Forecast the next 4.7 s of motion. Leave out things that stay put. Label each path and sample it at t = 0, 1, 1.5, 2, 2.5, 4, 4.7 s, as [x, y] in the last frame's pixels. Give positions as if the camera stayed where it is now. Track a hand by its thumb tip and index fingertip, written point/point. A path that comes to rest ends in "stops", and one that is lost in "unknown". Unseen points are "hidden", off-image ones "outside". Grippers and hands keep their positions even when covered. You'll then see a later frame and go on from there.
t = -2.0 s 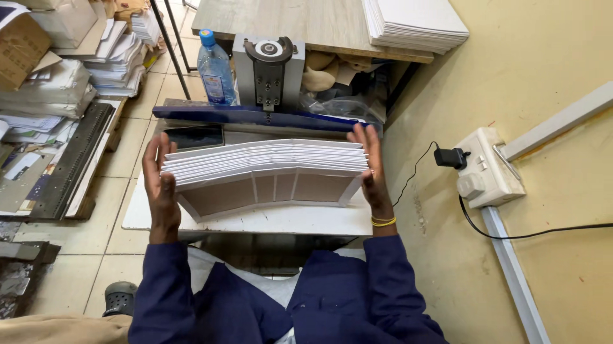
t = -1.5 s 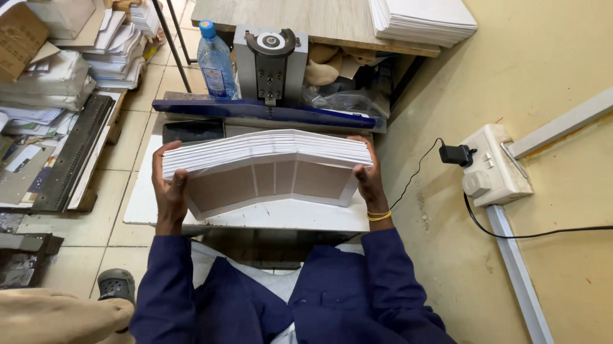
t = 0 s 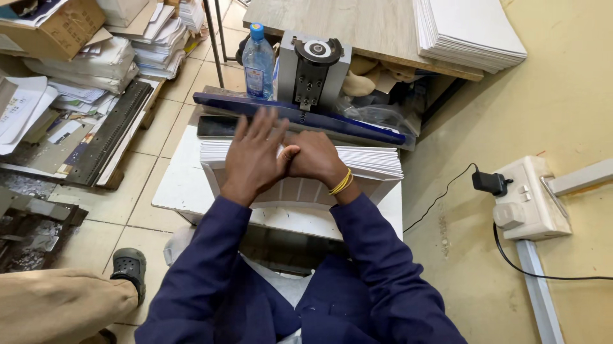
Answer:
stack of white-edged cardboard book covers: [299, 176] [297, 175] [299, 175] [301, 174] [299, 173] [306, 187] [304, 188]
left hand: [294, 141]/[274, 131] [284, 147]/[268, 150] [286, 146]/[267, 153] [295, 148]/[269, 152] [227, 179]/[218, 142] [209, 163]/[216, 150] [192, 194]/[204, 144]
right hand: [266, 159]/[291, 156] [285, 183]/[304, 95] [319, 191]/[324, 136] [379, 181]/[377, 153] [371, 177]/[375, 156] [386, 196]/[385, 173] [397, 210]/[392, 156]

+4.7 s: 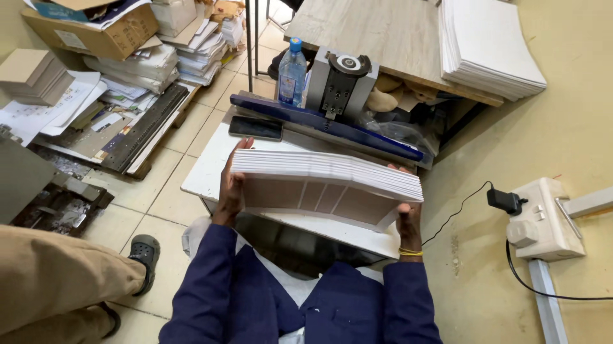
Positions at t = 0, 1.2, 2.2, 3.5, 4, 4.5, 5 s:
stack of white-edged cardboard book covers: [324, 184] [318, 198] [322, 199] [331, 200] [330, 202] [322, 200] [320, 199]
left hand: [225, 175]/[239, 136] [250, 202]/[243, 164] [261, 207]/[247, 173] [326, 209]/[316, 184] [323, 208]/[317, 185] [288, 203]/[297, 172] [250, 211]/[250, 170]
right hand: [409, 214]/[408, 166] [406, 226]/[403, 187] [410, 227]/[415, 193] [408, 212]/[426, 163] [350, 216]/[359, 184] [394, 227]/[402, 202] [386, 238]/[391, 219]

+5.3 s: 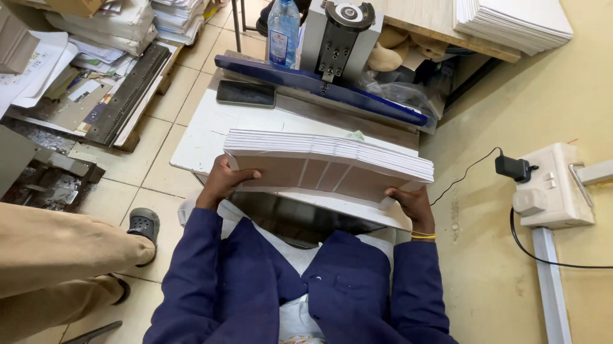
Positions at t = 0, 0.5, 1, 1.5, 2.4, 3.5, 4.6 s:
left hand: [260, 180]/[255, 162] [268, 201]/[252, 192] [271, 209]/[262, 217] [263, 192]/[247, 187] [328, 190]/[336, 189] [306, 155]/[303, 131] [227, 173]/[227, 137]
right hand: [389, 197]/[398, 175] [365, 225]/[374, 210] [357, 237]/[356, 227] [374, 198]/[388, 185] [364, 215]/[376, 203] [363, 214]/[370, 216] [370, 200]/[383, 187]

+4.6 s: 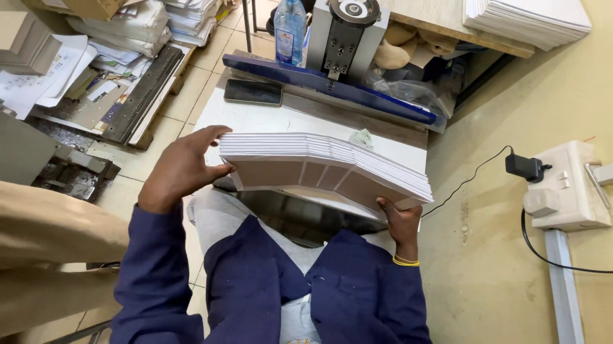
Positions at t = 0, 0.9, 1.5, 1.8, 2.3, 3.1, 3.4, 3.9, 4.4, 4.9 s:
stack of white-edged cardboard book covers: [324, 164] [328, 163] [329, 155] [330, 160] [329, 167] [323, 172] [334, 144] [340, 139] [335, 151] [333, 152]
left hand: [234, 168]/[234, 133] [274, 192]/[255, 191] [276, 178]/[250, 139] [269, 185]/[256, 156] [264, 205]/[254, 181] [281, 153]/[255, 146] [277, 156]/[256, 140] [275, 176]/[252, 156] [268, 163]/[240, 141] [270, 164]/[248, 140]
right hand: [378, 199]/[392, 186] [376, 224]/[387, 210] [404, 210]/[423, 173] [406, 213]/[415, 193] [402, 221]/[398, 198] [373, 170]/[383, 172] [394, 173]/[407, 174] [402, 199]/[418, 188] [420, 194]/[439, 160] [426, 197]/[429, 161]

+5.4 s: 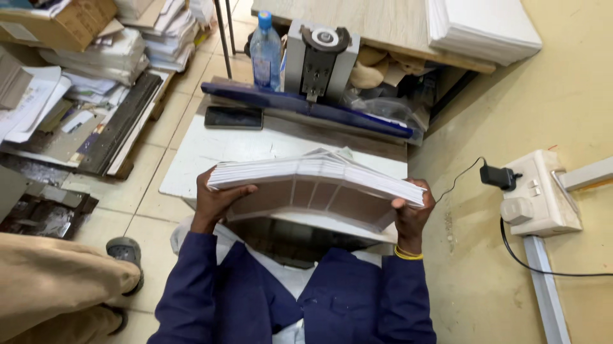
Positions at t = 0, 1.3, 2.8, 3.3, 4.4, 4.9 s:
stack of white-edged cardboard book covers: [316, 182] [317, 189] [315, 188] [309, 265] outside outside
left hand: [254, 194]/[241, 174] [304, 203]/[291, 173] [256, 210]/[245, 185] [259, 250]/[252, 241] [273, 195]/[264, 178] [273, 195]/[263, 177]
right hand: [396, 209]/[407, 187] [298, 220]/[312, 137] [377, 225]/[384, 201] [370, 284]/[371, 263] outside/[505, 23] outside/[499, 34]

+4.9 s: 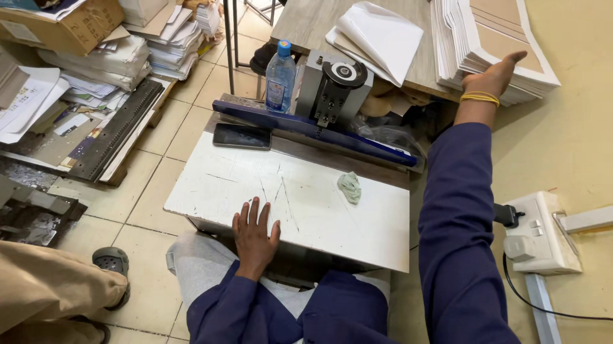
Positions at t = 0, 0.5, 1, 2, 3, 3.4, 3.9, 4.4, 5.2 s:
stack of white-edged cardboard book covers: [493, 33] [504, 36] [506, 50] stops
white sheet with cardboard panels: [377, 41] [377, 41] [380, 37] [323, 172] [297, 231] [305, 242] [319, 248] [316, 261] [310, 262]
left hand: [276, 222]/[268, 203] [278, 223]/[269, 204] [278, 224]/[269, 206] [265, 232]/[298, 223] [280, 276]/[270, 246] [302, 301]/[276, 246] [285, 292]/[264, 248] [240, 284]/[232, 251] [232, 284]/[223, 255]
right hand: [531, 53]/[503, 79] [524, 53]/[513, 57] [378, 93]/[393, 51] [375, 244]/[378, 227] [296, 291]/[298, 271] [316, 274]/[321, 273] [364, 275]/[370, 269] [396, 321]/[398, 302] [394, 246]/[391, 239]

